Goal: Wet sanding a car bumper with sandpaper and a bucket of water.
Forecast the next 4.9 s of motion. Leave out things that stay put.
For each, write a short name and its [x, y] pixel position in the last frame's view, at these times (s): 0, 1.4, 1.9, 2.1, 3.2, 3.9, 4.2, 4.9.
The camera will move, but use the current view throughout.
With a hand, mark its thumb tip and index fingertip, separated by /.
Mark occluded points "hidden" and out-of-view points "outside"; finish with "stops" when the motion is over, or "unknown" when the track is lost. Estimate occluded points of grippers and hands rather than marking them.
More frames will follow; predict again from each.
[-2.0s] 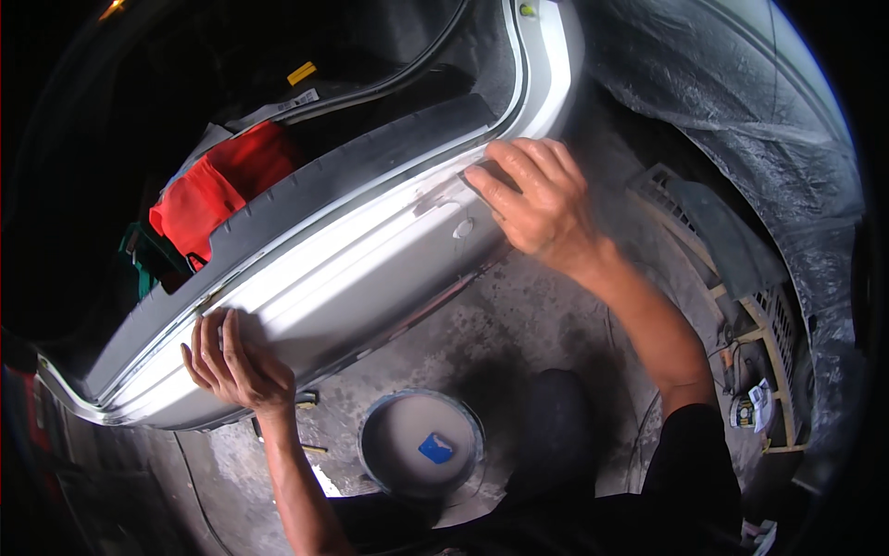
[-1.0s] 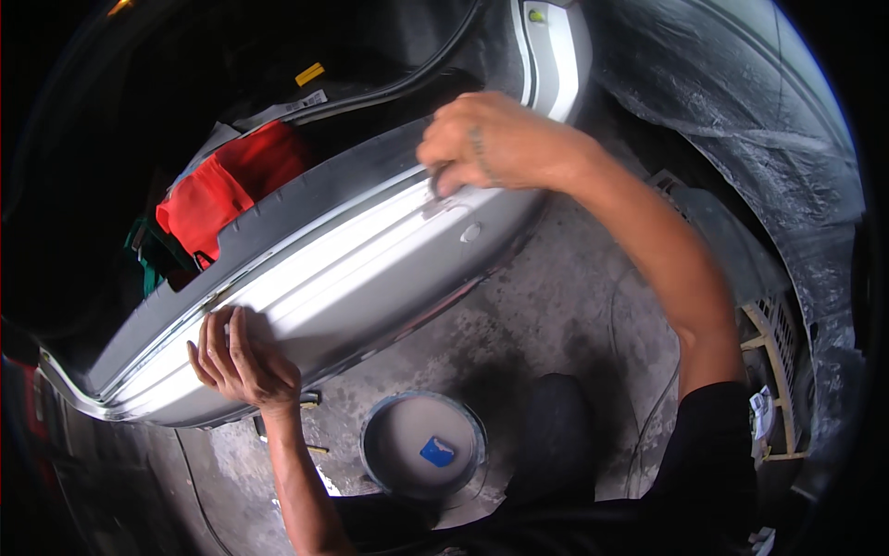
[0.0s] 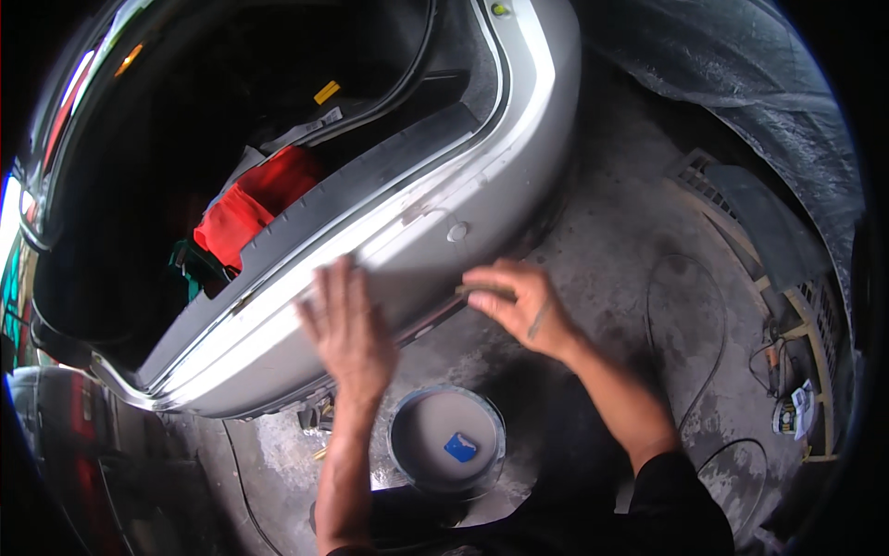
gray sandpaper with yellow backing: [475, 291] [458, 385] [440, 422] [430, 424] hidden [486, 397] [484, 389] [501, 254]
round blue-gray bucket: [446, 439] [446, 439] [446, 439] [446, 439] [452, 434] [490, 417] stops
left hand: [370, 303]/[352, 260] [444, 391]/[445, 388] [420, 430]/[424, 429] [417, 433]/[422, 427] [430, 472]/[430, 464] [453, 412]/[436, 406] [467, 374]/[472, 378] [326, 243]/[323, 193]
right hand: [474, 296]/[466, 275] [457, 388]/[452, 379] [447, 433]/[441, 412] [439, 440]/[440, 404] [466, 420]/[460, 415] [499, 398]/[494, 390] [495, 399]/[485, 380] [484, 248]/[516, 238]

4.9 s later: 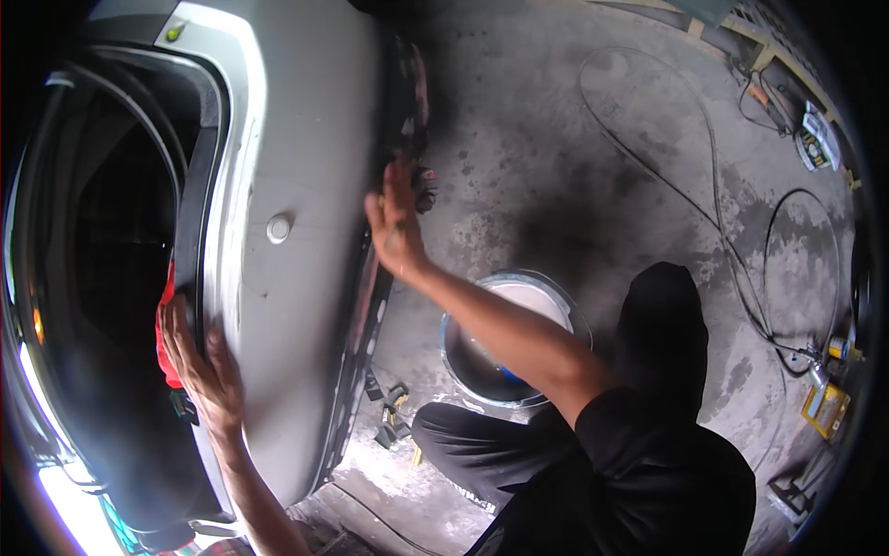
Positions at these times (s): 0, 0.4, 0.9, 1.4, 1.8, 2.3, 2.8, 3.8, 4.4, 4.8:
gray sandpaper with yellow backing: [388, 188] [373, 211] [390, 152] [447, 136] [372, 219] [383, 156] [373, 204] [398, 165] [391, 184] [394, 179]
right hand: [366, 198]/[390, 162] [362, 197]/[386, 162] [371, 166]/[393, 144] [440, 133]/[432, 127] [355, 221]/[378, 176] [370, 176]/[389, 148] [364, 198]/[381, 158] [380, 184]/[403, 156] [395, 204]/[400, 172] [390, 190]/[405, 164]

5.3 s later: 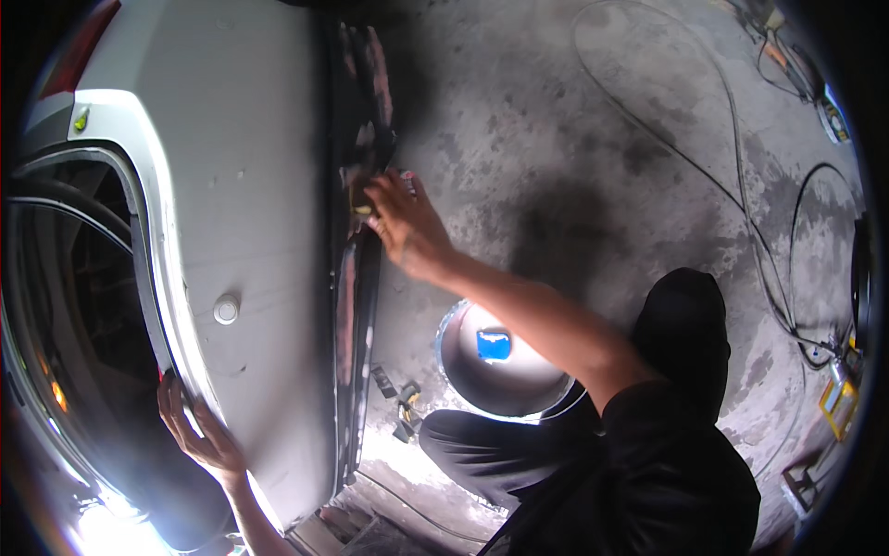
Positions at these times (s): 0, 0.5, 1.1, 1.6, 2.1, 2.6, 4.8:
gray sandpaper with yellow backing: [363, 197] [336, 208] [340, 195] [370, 164] [363, 218] [391, 154] [360, 218]
right hand: [369, 215]/[373, 184] [329, 217]/[356, 178] [330, 212]/[356, 172] [371, 174]/[378, 158] [368, 241]/[361, 199] [401, 181]/[398, 146] [389, 231]/[357, 204]

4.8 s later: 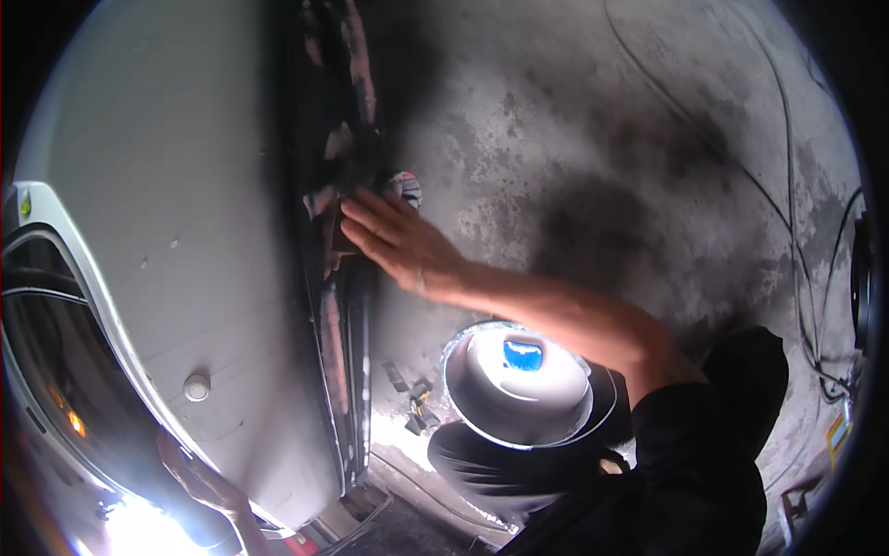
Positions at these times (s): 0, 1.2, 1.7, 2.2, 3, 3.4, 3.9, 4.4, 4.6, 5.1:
gray sandpaper with yellow backing: [349, 234] [380, 167] hidden hidden [350, 248] hidden hidden hidden hidden [361, 199]
right hand: [386, 244]/[343, 220] [398, 178]/[377, 149] [383, 226]/[358, 194] [383, 223]/[366, 194] [368, 263]/[349, 232] [379, 229]/[365, 192] [382, 259]/[350, 224] [375, 248]/[360, 217] [390, 214]/[372, 187] [376, 226]/[362, 188]

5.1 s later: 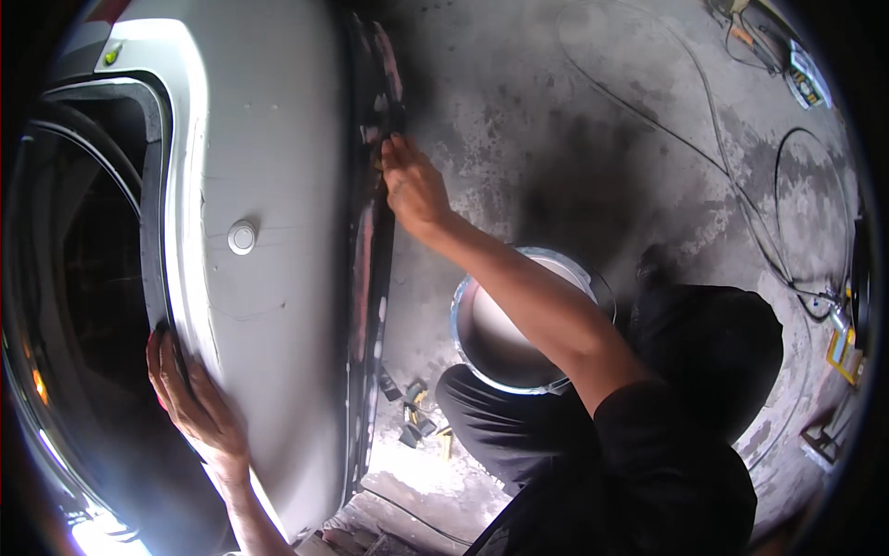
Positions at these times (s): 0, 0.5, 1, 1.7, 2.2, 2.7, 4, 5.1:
gray sandpaper with yellow backing: [382, 158] hidden hidden [381, 182] [347, 205] [340, 237] [389, 179] [360, 154]
right hand: [392, 181]/[384, 150] [399, 170]/[388, 148] [391, 172]/[383, 161] [368, 215]/[375, 165] [340, 247]/[357, 193] [325, 254]/[358, 203] [383, 187]/[395, 156] [342, 187]/[370, 156]

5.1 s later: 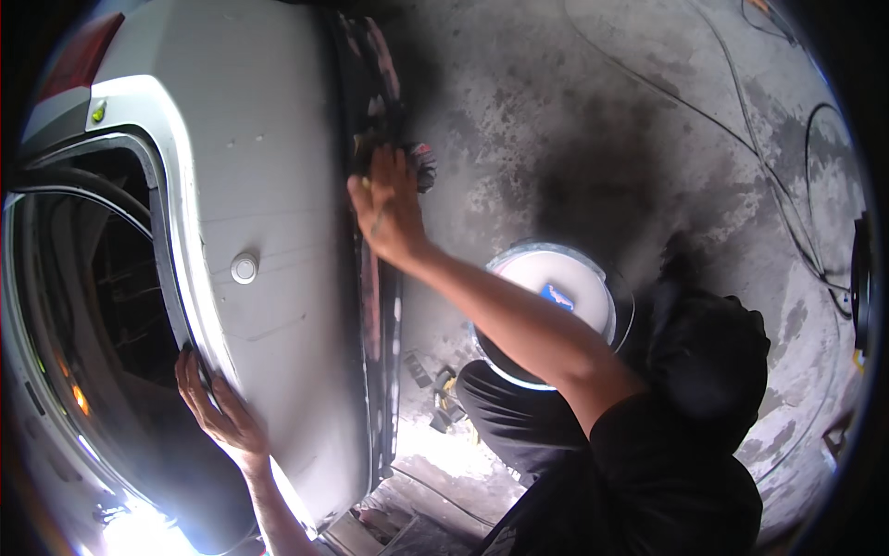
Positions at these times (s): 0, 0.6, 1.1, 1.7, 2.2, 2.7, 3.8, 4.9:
gray sandpaper with yellow backing: [364, 158] [363, 151] [363, 125] [418, 154] [499, 301] [504, 305] [495, 310] [514, 331]
blue sanding block: [557, 296] [557, 296] [557, 296] [557, 296] [557, 296] [537, 299] [515, 309] [491, 308]
left hand: [212, 378]/[192, 348] [214, 381]/[193, 353] [214, 381]/[194, 352] [220, 387]/[196, 366] [497, 304]/[490, 295] [512, 312]/[506, 298] [499, 305]/[501, 313] [495, 325]/[487, 306]
right hand: [348, 195]/[376, 159] [353, 162]/[367, 123] [357, 155]/[367, 115] [444, 116]/[423, 108] [507, 292]/[508, 272] [538, 288]/[526, 282] [524, 297]/[500, 291] [506, 314]/[480, 287]

